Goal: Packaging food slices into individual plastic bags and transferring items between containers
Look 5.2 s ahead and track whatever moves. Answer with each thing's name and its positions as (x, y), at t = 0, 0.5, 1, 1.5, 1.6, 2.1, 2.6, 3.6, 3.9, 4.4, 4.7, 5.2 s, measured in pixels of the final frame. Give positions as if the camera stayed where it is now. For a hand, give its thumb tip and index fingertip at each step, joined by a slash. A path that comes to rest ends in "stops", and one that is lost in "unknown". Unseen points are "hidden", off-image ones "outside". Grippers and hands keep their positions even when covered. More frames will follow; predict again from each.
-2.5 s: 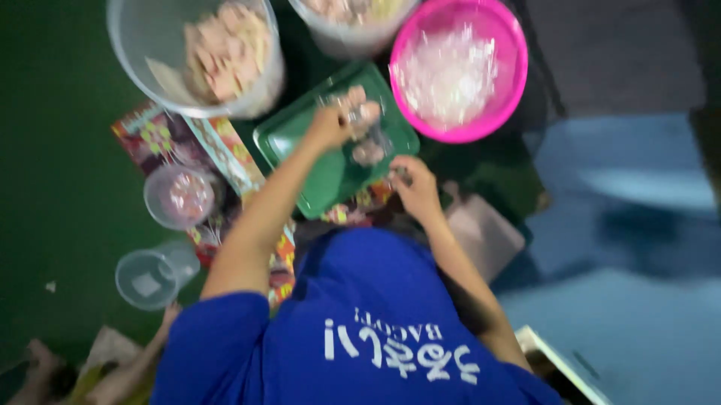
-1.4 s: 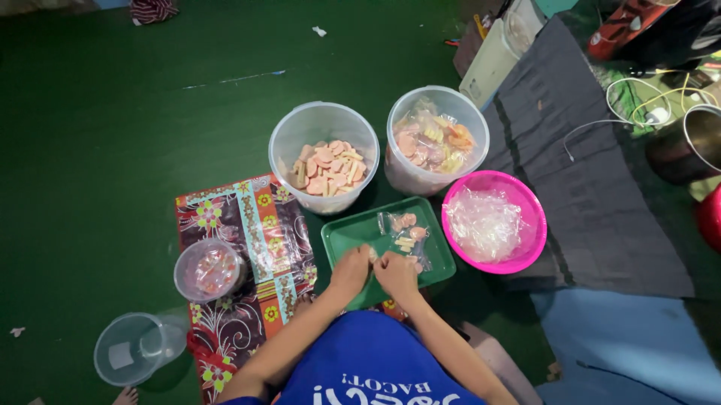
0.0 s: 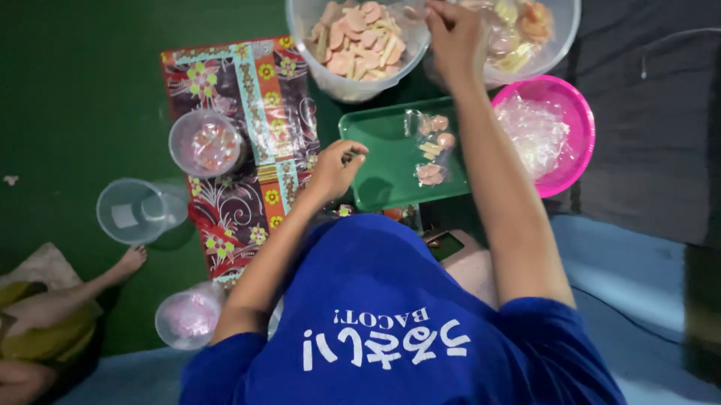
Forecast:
small clear bag of food slices: (429, 124) (429, 124) (429, 124) (429, 117) (432, 117) (409, 135) (386, 129) (422, 146) (424, 129) (413, 20) hidden hidden
left hand: (361, 154)/(366, 151) (352, 158)/(357, 156) (403, 137)/(410, 120) (415, 119)/(416, 119) (423, 120)/(421, 120) (418, 140)/(414, 111) (383, 136)/(382, 136) (414, 148)/(412, 144) (405, 130)/(409, 117) (363, 127)/(359, 120) (337, 144)/(336, 140) (376, 160)/(377, 156)
right hand: (428, 12)/(423, 15) (518, 65)/(518, 68) (508, 162)/(511, 149) (487, 225)/(490, 218) (483, 213)/(489, 202) (431, 142)/(432, 133) (435, 142)/(428, 151) (436, 154)/(433, 143) (436, 133)/(431, 129) (417, 16)/(417, 12) (431, 2)/(443, 4) (549, 147)/(525, 156)

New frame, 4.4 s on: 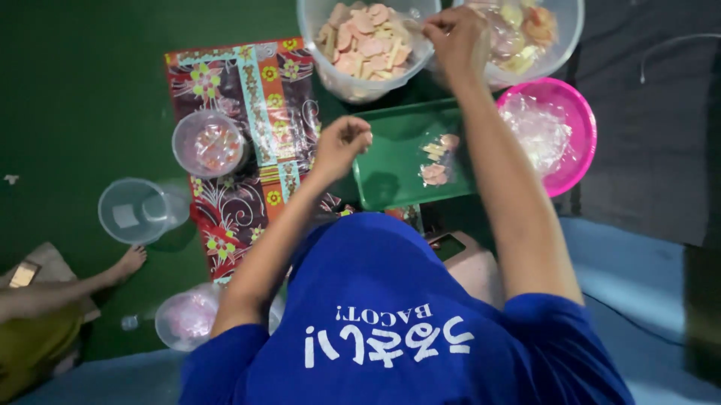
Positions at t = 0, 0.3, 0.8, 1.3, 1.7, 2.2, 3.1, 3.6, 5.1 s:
small clear bag of food slices: (434, 174) (434, 174) (434, 174) (449, 186) (439, 188) (432, 168) (410, 39) hidden hidden
small clear bag of food slices: hidden hidden hidden hidden hidden hidden (426, 172) (426, 172) (450, 163)
left hand: (370, 134)/(367, 128) (344, 151)/(343, 147) (382, 167)/(383, 163) (467, 187)/(465, 190) (453, 197)/(452, 196) (431, 161)/(435, 161) (323, 117)/(324, 112) (328, 145)/(332, 142) (435, 168)/(430, 164)
right hand: (425, 27)/(425, 23) (439, 14)/(450, 16) (552, 156)/(528, 164) (499, 173)/(491, 173) (467, 191)/(466, 193) (459, 173)/(463, 166) (413, 27)/(430, 30) (519, 41)/(523, 28) (462, 187)/(471, 177)

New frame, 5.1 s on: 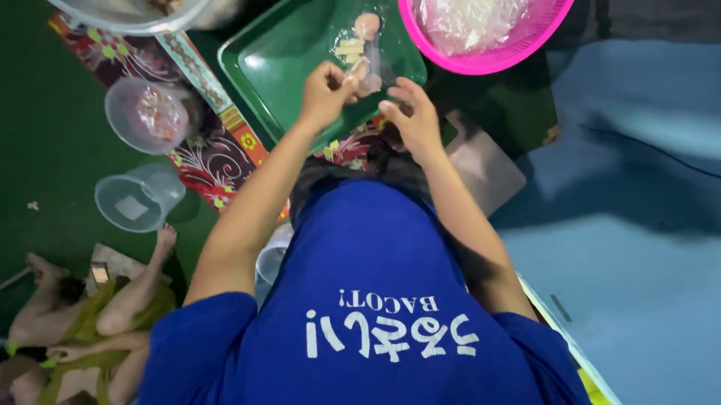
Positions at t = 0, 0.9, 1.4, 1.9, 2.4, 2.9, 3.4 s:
small clear bag of food slices: (362, 75) (287, 82) (259, 69) outside hidden hidden hidden
left hand: (353, 82)/(342, 83) (299, 90)/(294, 93) (241, 63)/(235, 60) (189, 64)/(179, 64) (218, 115)/(216, 117) (264, 115)/(260, 110) (329, 83)/(339, 67)
right hand: (383, 104)/(396, 81) (295, 81)/(301, 84) (290, 58)/(290, 30) outside outside unknown

